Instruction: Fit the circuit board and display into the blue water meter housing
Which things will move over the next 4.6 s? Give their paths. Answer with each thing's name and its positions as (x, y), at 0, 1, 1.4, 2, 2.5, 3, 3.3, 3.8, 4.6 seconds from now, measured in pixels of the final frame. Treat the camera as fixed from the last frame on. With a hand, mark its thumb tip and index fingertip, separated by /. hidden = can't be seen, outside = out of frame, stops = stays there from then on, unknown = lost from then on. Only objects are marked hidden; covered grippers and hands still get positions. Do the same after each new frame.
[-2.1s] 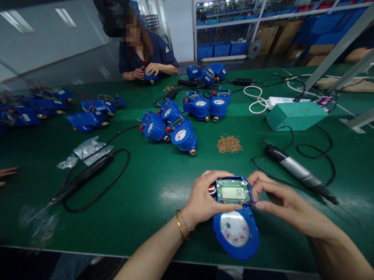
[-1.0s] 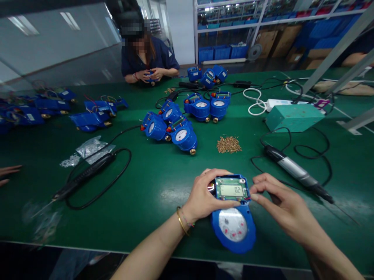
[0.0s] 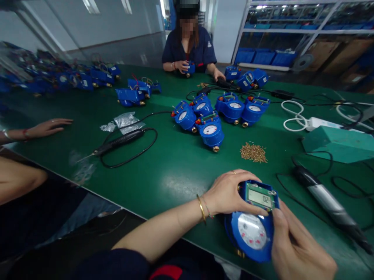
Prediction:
blue water meter with display board: (252, 219) (252, 219) (257, 224) (251, 214) (251, 206) (251, 208) (251, 213) (250, 217) (252, 221)
small brass screw: hidden hidden hidden hidden hidden (265, 148) (273, 152) (250, 178) (247, 181)
left hand: (270, 218)/(265, 187) (254, 218)/(263, 182) (259, 212)/(261, 186) (262, 219)/(262, 191) (256, 218)/(259, 191) (258, 219)/(260, 191) (258, 219)/(263, 191) (255, 216)/(253, 178) (262, 218)/(256, 182)
right hand: (278, 214)/(277, 200) (265, 209)/(267, 187) (271, 217)/(272, 191) (267, 219)/(270, 201) (278, 169)/(272, 166) (260, 146)/(266, 150) (271, 152)/(273, 155) (247, 177)/(259, 187) (240, 179)/(253, 190)

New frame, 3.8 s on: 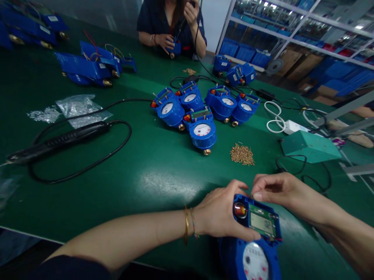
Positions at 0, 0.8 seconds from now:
left hand: (259, 241)/(250, 190) (267, 245)/(253, 194)
right hand: (253, 197)/(260, 204) (244, 199)/(252, 206)

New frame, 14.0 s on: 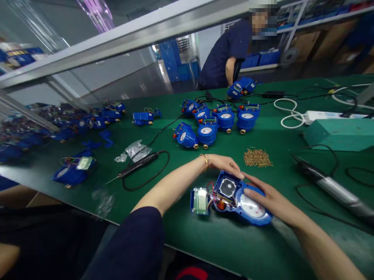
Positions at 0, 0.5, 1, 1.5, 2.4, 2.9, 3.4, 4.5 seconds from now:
blue water meter with display board: (241, 199) (240, 219) (239, 216) (240, 212) stops
left hand: (244, 175)/(241, 174) (205, 175)/(205, 183) (223, 174)/(219, 174) (227, 182)/(224, 185) (229, 186)/(235, 200) (229, 189)/(231, 204) (228, 190)/(230, 203) (231, 191)/(229, 167)
right hand: (244, 186)/(239, 173) (253, 219)/(251, 202) (243, 186)/(247, 157) (245, 184)/(246, 166) (247, 186)/(250, 169) (248, 187)/(252, 168) (247, 188)/(248, 169) (264, 190)/(263, 181)

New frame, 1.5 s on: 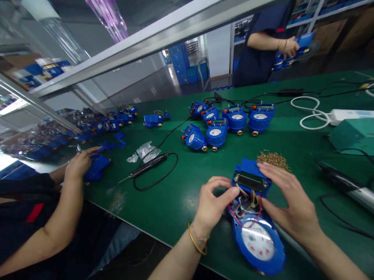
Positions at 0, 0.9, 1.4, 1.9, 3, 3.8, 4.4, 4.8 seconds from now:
left hand: (239, 187)/(235, 190) (241, 191)/(248, 207) (241, 194)/(244, 211) (241, 196)/(243, 210) (243, 197)/(241, 172) (240, 195)/(238, 176) (237, 194)/(234, 173) (237, 194)/(233, 172)
right hand: (260, 190)/(261, 171) (262, 192)/(266, 174) (263, 194)/(268, 174) (261, 195)/(263, 174) (283, 199)/(281, 189) (259, 195)/(260, 203) (257, 196)/(256, 201) (258, 196)/(257, 193)

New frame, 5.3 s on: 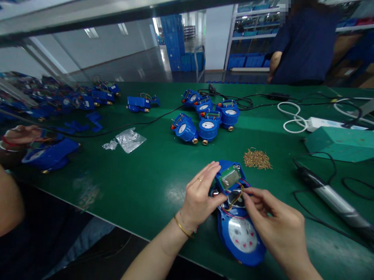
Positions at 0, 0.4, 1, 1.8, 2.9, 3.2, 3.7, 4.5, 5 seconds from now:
blue water meter with display board: (240, 216) (240, 216) (236, 216) (231, 216) (244, 215) (245, 215) (244, 215) (241, 217) (240, 218)
left hand: (224, 190)/(223, 167) (223, 190)/(222, 168) (222, 190)/(225, 171) (228, 196)/(226, 175) (237, 192)/(246, 176) (236, 192)/(248, 179) (232, 190)/(245, 175) (229, 192)/(234, 172) (226, 193)/(230, 172)
right hand: (246, 196)/(244, 194) (243, 196)/(240, 195) (244, 197)/(241, 196) (243, 203)/(245, 196) (252, 197)/(249, 198) (252, 197)/(250, 203) (255, 200)/(254, 209) (252, 193)/(250, 193) (248, 191)/(248, 192)

